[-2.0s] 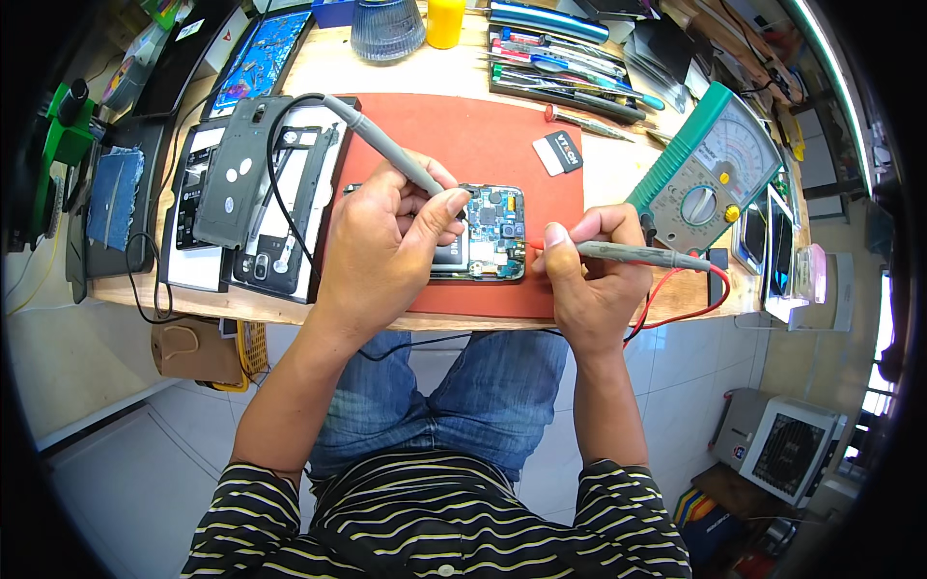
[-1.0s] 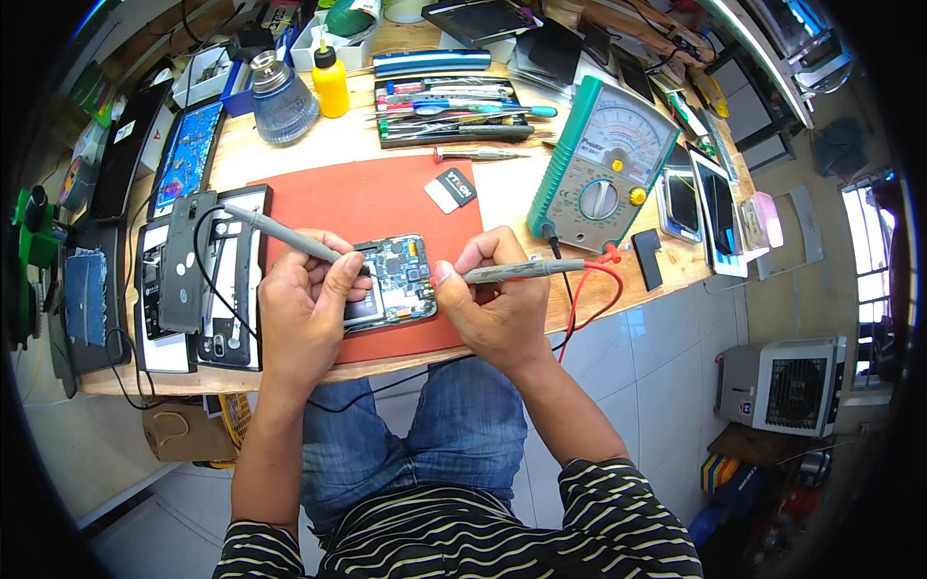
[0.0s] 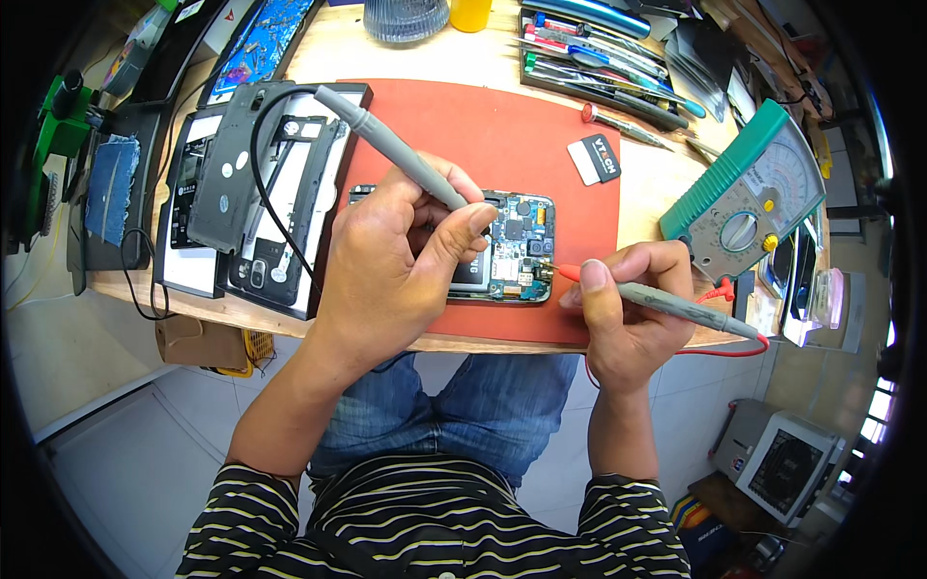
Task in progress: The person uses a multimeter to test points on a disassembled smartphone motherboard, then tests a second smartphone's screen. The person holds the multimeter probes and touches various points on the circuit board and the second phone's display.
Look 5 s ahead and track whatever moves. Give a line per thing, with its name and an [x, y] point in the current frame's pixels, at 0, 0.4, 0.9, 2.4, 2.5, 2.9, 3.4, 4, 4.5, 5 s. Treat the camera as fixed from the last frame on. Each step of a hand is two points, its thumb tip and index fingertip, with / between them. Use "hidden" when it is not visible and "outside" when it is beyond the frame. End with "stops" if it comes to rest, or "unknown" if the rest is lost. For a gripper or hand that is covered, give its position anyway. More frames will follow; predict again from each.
right hand: [585, 262]/[620, 267] [576, 270]/[610, 274] [579, 265]/[607, 271] [562, 264]/[600, 263] [562, 264]/[600, 263] [563, 264]/[599, 263] [561, 263]/[600, 264] [590, 259]/[618, 268] stops

